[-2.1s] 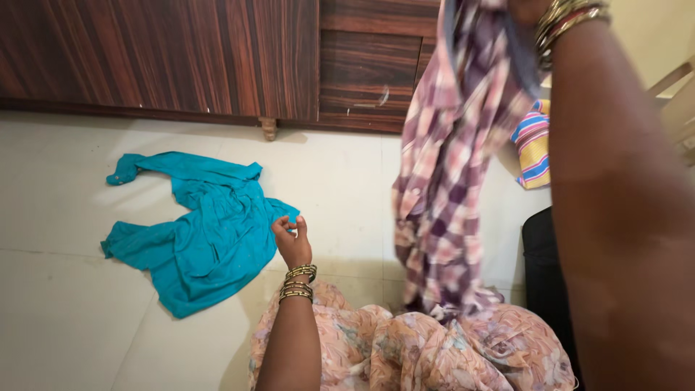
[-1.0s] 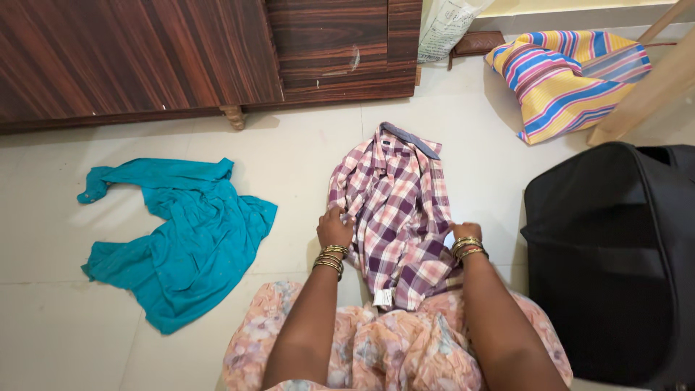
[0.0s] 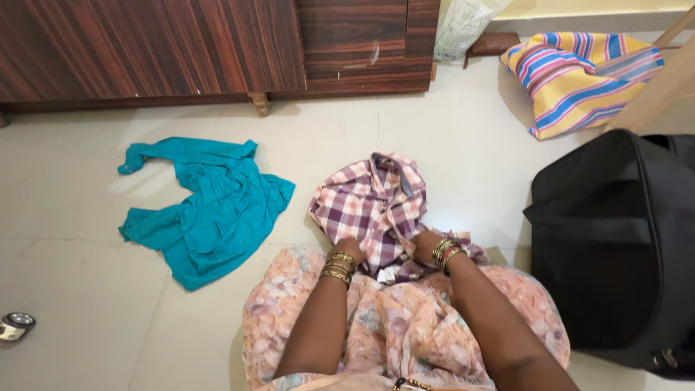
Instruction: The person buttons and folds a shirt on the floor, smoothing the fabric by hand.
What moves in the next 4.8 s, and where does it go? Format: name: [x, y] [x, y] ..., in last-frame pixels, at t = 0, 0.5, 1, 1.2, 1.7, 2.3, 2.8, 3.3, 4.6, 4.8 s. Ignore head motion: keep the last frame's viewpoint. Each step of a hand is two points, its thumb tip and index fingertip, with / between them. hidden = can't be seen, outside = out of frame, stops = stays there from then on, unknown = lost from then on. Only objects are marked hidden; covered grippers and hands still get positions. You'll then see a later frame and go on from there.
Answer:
left hand: [368, 252]/[355, 243] [374, 252]/[370, 239] [364, 226]/[363, 219] [368, 218]/[370, 213] [368, 223]/[368, 220] [370, 222]/[370, 219] [369, 223]/[371, 220] [366, 213]/[365, 211] [379, 231]/[380, 228] [378, 231]/[378, 226]
right hand: [411, 250]/[411, 246] [402, 253]/[401, 246] [397, 229]/[396, 228] [391, 223]/[394, 229] [401, 232]/[400, 229] [400, 217]/[396, 220] [395, 210]/[397, 218] [398, 210]/[399, 212] [387, 234]/[399, 216] [391, 235]/[398, 215]

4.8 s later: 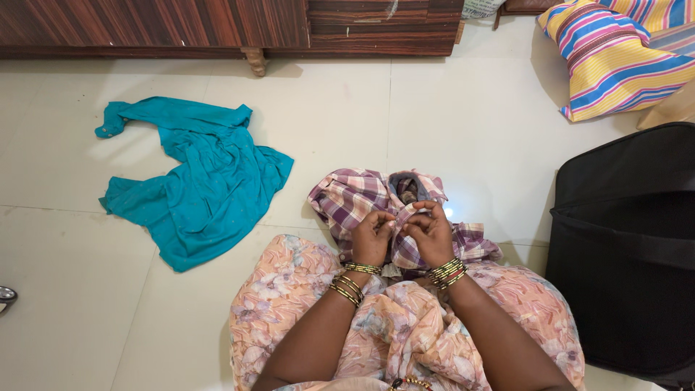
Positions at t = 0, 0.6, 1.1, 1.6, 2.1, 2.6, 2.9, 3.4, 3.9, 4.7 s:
left hand: [391, 223]/[392, 218] [400, 225]/[393, 222] [396, 224]/[392, 222] [389, 221]/[386, 207] [390, 223]/[379, 205] [392, 220]/[380, 204] [396, 219]/[385, 204] [397, 214]/[389, 195] [408, 222]/[400, 217] [383, 206]/[384, 204]
right hand: [406, 228]/[416, 206] [399, 228]/[414, 205] [396, 231]/[413, 209] [394, 233]/[415, 210] [395, 232]/[415, 213] [398, 231]/[419, 207] [404, 228]/[413, 209] [408, 222]/[414, 204] [410, 193]/[414, 176] [398, 206]/[411, 184]

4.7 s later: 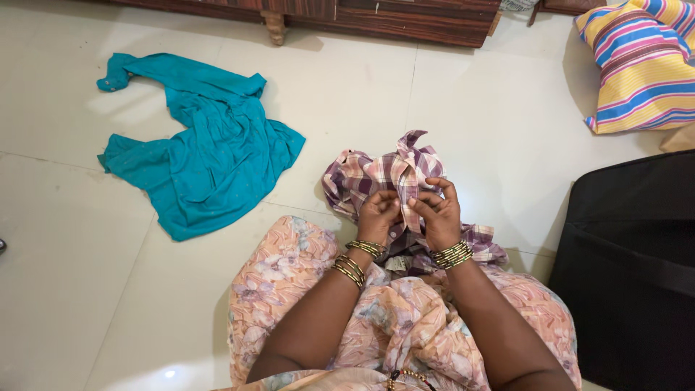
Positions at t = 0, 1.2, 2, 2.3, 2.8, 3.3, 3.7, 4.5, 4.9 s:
left hand: [396, 200]/[397, 197] [405, 206]/[406, 204] [404, 206]/[405, 203] [405, 207]/[406, 205] [401, 204]/[398, 205] [391, 206]/[376, 184] [393, 205]/[373, 186] [396, 201]/[381, 184] [423, 219]/[412, 211]
right hand: [412, 202]/[428, 181] [415, 206]/[437, 183] [421, 206]/[436, 182] [417, 209]/[435, 182] [404, 212]/[425, 185] [399, 215]/[413, 197] [399, 213]/[416, 194] [404, 215]/[421, 186] [435, 194]/[453, 173]

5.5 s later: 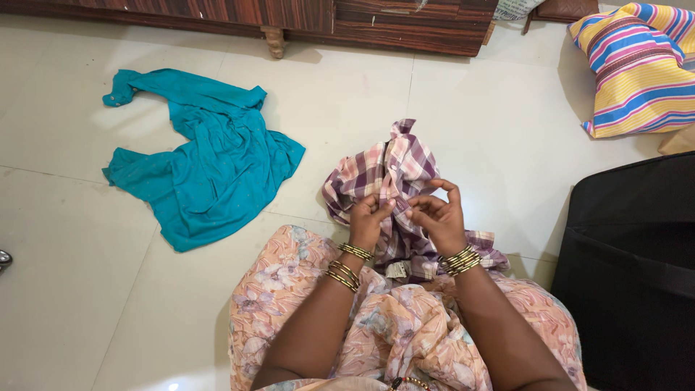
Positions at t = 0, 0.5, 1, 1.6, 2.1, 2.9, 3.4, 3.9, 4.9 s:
left hand: [393, 202]/[394, 200] [400, 212]/[393, 195] [401, 212]/[400, 206] [397, 210]/[394, 207] [394, 210]/[391, 207] [396, 212]/[390, 208] [389, 209]/[373, 192] [392, 209]/[373, 193] [393, 206]/[379, 190]
right hand: [412, 212]/[431, 184] [415, 207]/[439, 183] [409, 211]/[433, 184] [407, 213]/[430, 186] [407, 212]/[425, 187] [398, 221]/[417, 192] [395, 218]/[417, 192] [397, 219]/[411, 201] [401, 219]/[417, 189]

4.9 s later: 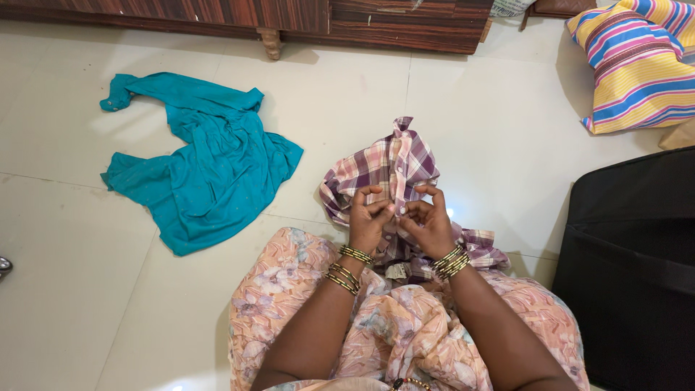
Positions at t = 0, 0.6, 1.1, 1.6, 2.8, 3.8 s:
left hand: [392, 207]/[379, 191] [423, 229]/[410, 216] [396, 205]/[397, 200] [387, 204]/[391, 206] [404, 213]/[402, 204] [401, 212]/[396, 208]
right hand: [400, 220]/[417, 189] [432, 201]/[444, 174] [417, 213]/[429, 183] [414, 208]/[431, 184] [411, 212]/[437, 184] [402, 220]/[422, 188]

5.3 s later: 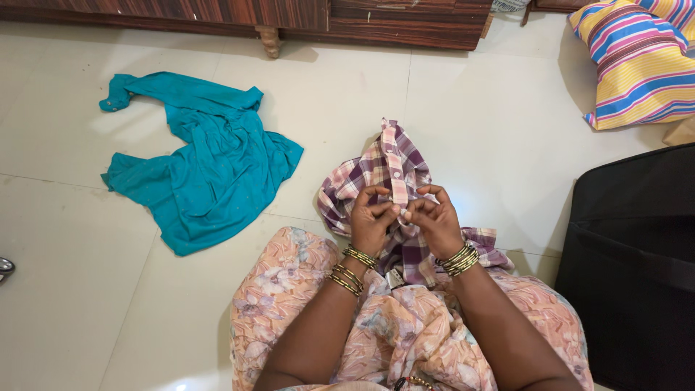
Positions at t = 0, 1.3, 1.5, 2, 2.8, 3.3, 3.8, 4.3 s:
left hand: [398, 208]/[386, 192] [407, 220]/[399, 207] [408, 222]/[404, 212] [401, 214]/[400, 202] [380, 193]/[378, 183] [404, 209]/[402, 202] [418, 219]/[417, 215] [416, 216]/[415, 215]
right hand: [408, 216]/[418, 190] [439, 196]/[456, 173] [431, 201]/[444, 177] [432, 214]/[433, 180] [442, 220]/[444, 189] [437, 222]/[441, 190] [430, 217]/[436, 187] [427, 218]/[444, 183]

